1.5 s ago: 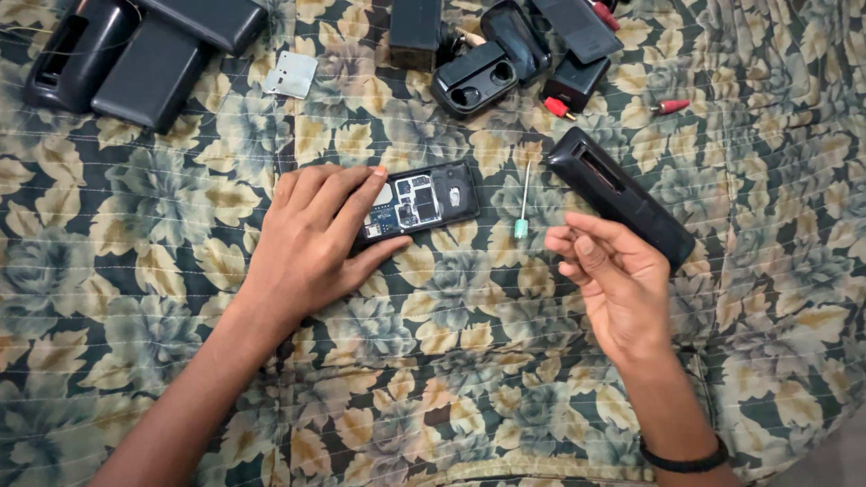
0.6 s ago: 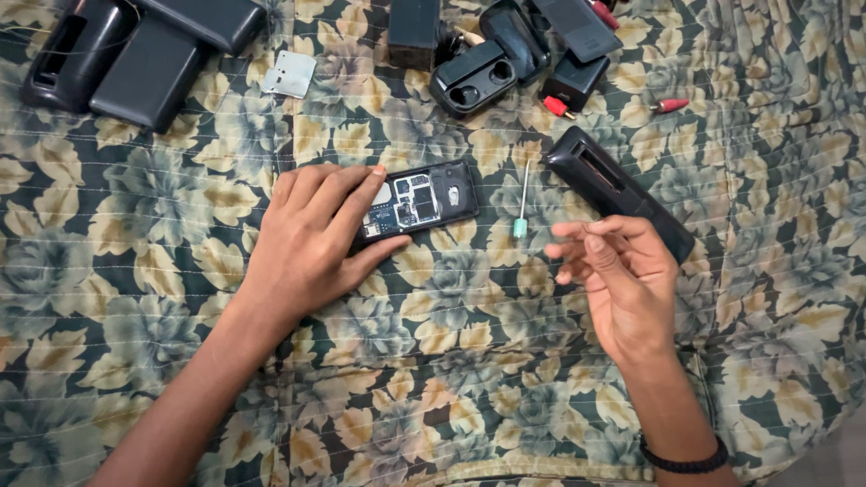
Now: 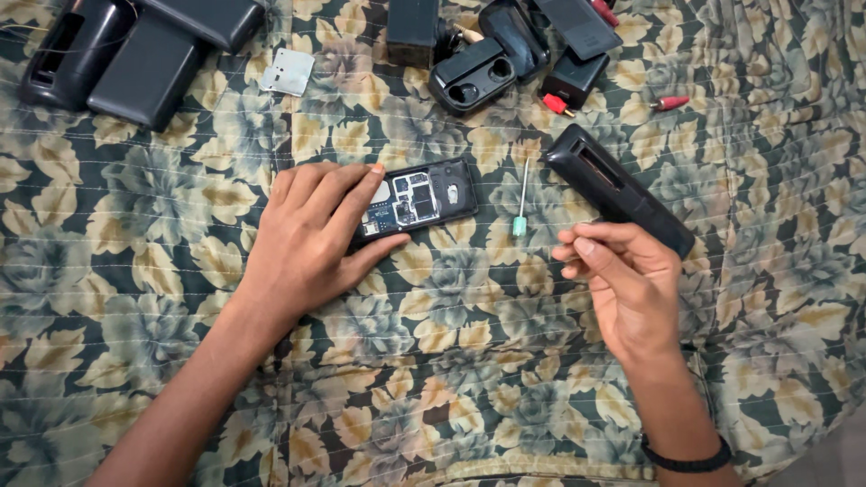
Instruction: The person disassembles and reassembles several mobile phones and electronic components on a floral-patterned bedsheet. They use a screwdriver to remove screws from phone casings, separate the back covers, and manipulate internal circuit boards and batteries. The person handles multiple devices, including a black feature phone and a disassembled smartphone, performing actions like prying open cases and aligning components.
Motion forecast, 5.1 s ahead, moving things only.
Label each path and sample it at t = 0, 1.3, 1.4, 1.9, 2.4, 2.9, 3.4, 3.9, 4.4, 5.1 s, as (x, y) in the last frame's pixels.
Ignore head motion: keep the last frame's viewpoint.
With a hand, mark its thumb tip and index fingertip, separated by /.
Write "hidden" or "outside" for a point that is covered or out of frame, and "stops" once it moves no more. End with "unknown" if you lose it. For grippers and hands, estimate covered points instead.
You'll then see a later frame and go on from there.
right hand: (589, 244)/(583, 227) (593, 246)/(584, 242) (594, 242)/(582, 232) (588, 237)/(581, 214) (583, 236)/(576, 219) (575, 243)/(560, 236) (575, 244)/(564, 234) (549, 244)/(549, 234) (563, 240)/(556, 217) (585, 233)/(570, 231)

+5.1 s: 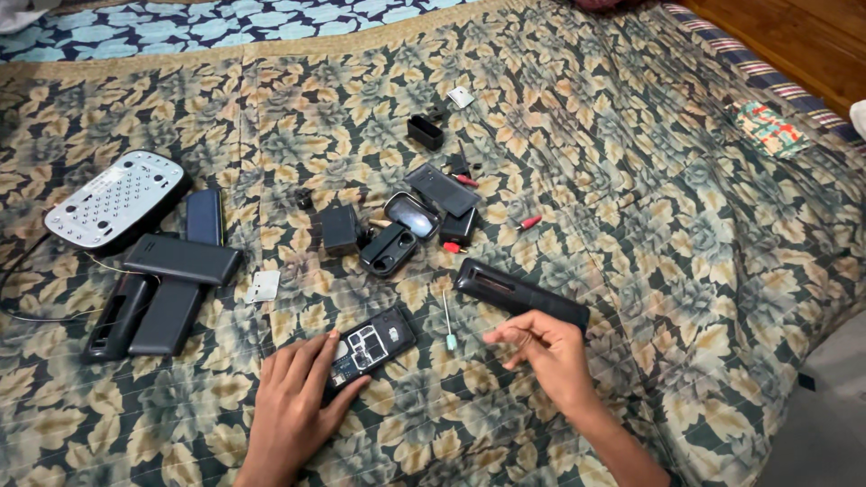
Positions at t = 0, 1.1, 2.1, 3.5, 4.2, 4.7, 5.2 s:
black feature phone: (359, 352) (374, 373) (389, 384) stops
small green-handled screwdriver: (448, 323) (446, 324) (472, 332) (469, 359) (461, 347) (457, 345) (466, 355)
left hand: (361, 382)/(331, 332) (344, 400)/(364, 373) (388, 415)/(375, 356) (389, 414)/(356, 356) (392, 413)/(374, 339) stops
right hand: (510, 328)/(501, 330) (475, 357)/(456, 343) (487, 343)/(479, 329) (481, 361)/(474, 356) (466, 345)/(459, 338) (472, 340)/(467, 333) (476, 352)/(470, 346)

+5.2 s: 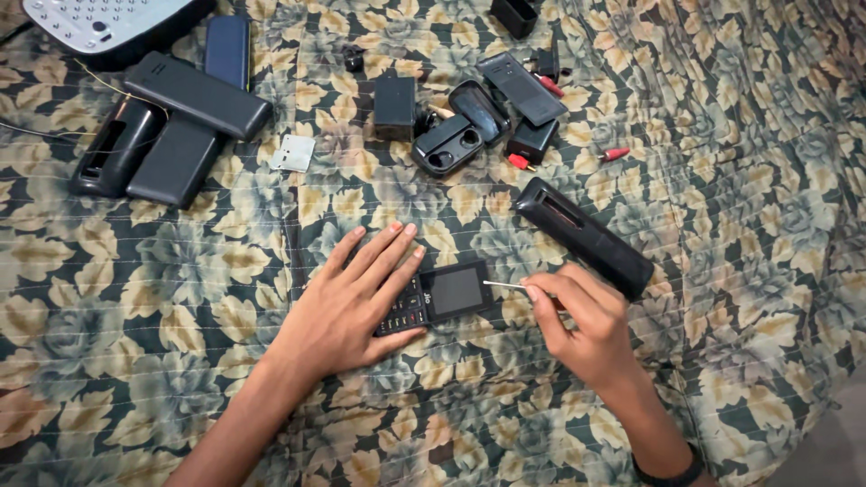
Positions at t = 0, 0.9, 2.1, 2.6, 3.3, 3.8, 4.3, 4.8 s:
small green-handled screwdriver: (521, 287) (507, 278) (522, 278) (500, 277) (509, 266) (512, 275) (516, 280) (524, 278)
left hand: (425, 330)/(415, 245) (426, 331)/(415, 248) (428, 331)/(416, 247) (426, 331)/(414, 249) (429, 334)/(414, 251) (429, 334)/(413, 252) (425, 338)/(417, 268) (427, 334)/(417, 266)
right hand: (535, 286)/(530, 279) (511, 279)/(509, 273) (531, 267)/(531, 267) (508, 273)/(505, 271) (511, 241)/(513, 254) (518, 258)/(518, 262) (525, 264)/(526, 263) (530, 265)/(534, 264)

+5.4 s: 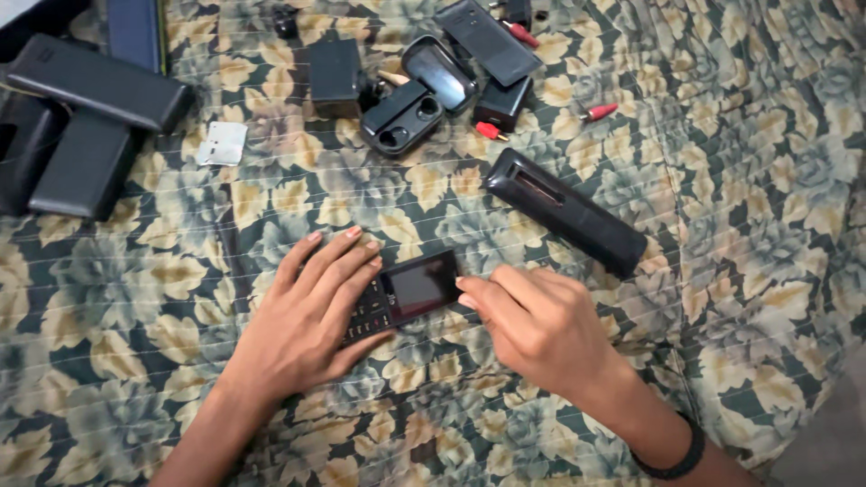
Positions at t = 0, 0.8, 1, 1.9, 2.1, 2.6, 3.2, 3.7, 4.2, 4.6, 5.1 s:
small green-handled screwdriver: (474, 288) (485, 260) (487, 259) (509, 264) (503, 265) (486, 270) (478, 271) (482, 268) (479, 263) (478, 256) (457, 260)
right hand: (472, 299)/(468, 283) (496, 252)/(473, 263) (501, 242)/(475, 261) (518, 262)/(506, 256) (513, 265)/(501, 255) (505, 274)/(490, 264) (502, 282)/(478, 264) (503, 274)/(475, 264) (499, 267)/(475, 252) (487, 253)/(470, 244) (466, 268)/(465, 255)

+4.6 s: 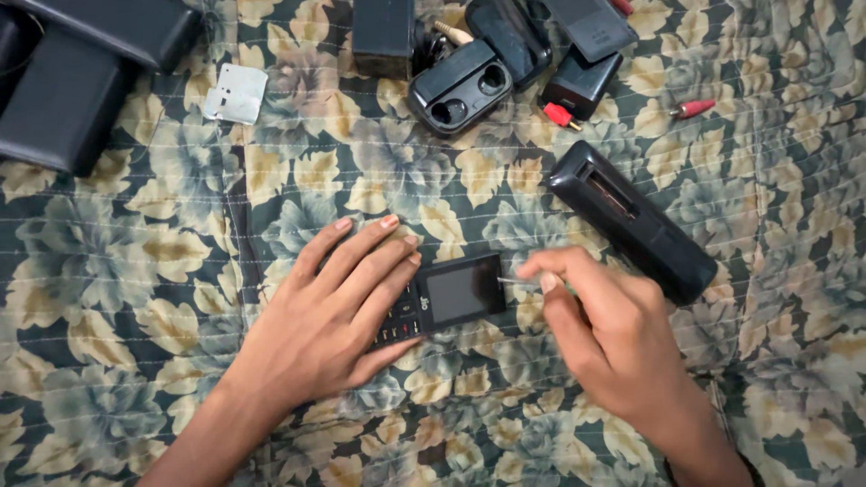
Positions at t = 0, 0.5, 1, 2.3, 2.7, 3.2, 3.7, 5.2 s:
small green-handled screwdriver: (536, 281) (506, 277) (516, 306) (541, 308) (543, 341) (507, 299) (572, 363) (478, 312)
left hand: (417, 345)/(409, 255) (422, 346)/(408, 258) (423, 346)/(410, 256) (419, 343)/(422, 301) (417, 344)/(419, 299) (413, 338)/(417, 299) (409, 344)/(414, 296) (408, 339)/(423, 298)
right hand: (547, 279)/(527, 266) (515, 288)/(515, 273) (521, 308)/(508, 283) (540, 303)/(548, 277) (535, 331)/(557, 330) (500, 286)/(519, 284) (554, 353)/(608, 350) (476, 311)/(494, 318)

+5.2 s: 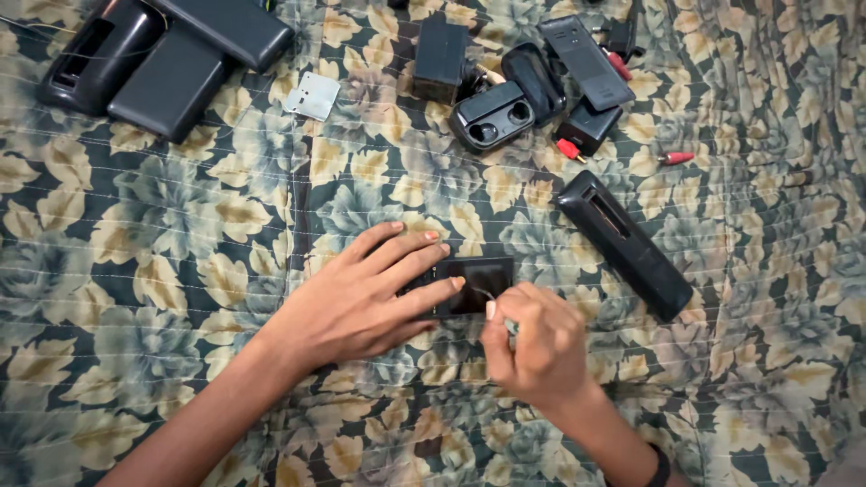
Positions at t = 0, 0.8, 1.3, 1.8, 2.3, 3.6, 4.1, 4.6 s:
small green-handled screwdriver: (497, 302) (549, 288) (543, 293) (536, 288) (552, 269) (543, 283) (551, 267) (539, 255)
left hand: (434, 323)/(453, 284) (438, 325)/(452, 277) (439, 324)/(447, 275) (443, 326)/(449, 240) (450, 323)/(442, 235) stops
right hand: (494, 304)/(511, 306) (561, 284)/(560, 281) (543, 291)/(550, 286) (542, 293)/(535, 284) (565, 260)/(564, 255) (542, 286)/(537, 280) (553, 262)/(553, 274) (534, 252)/(546, 205)

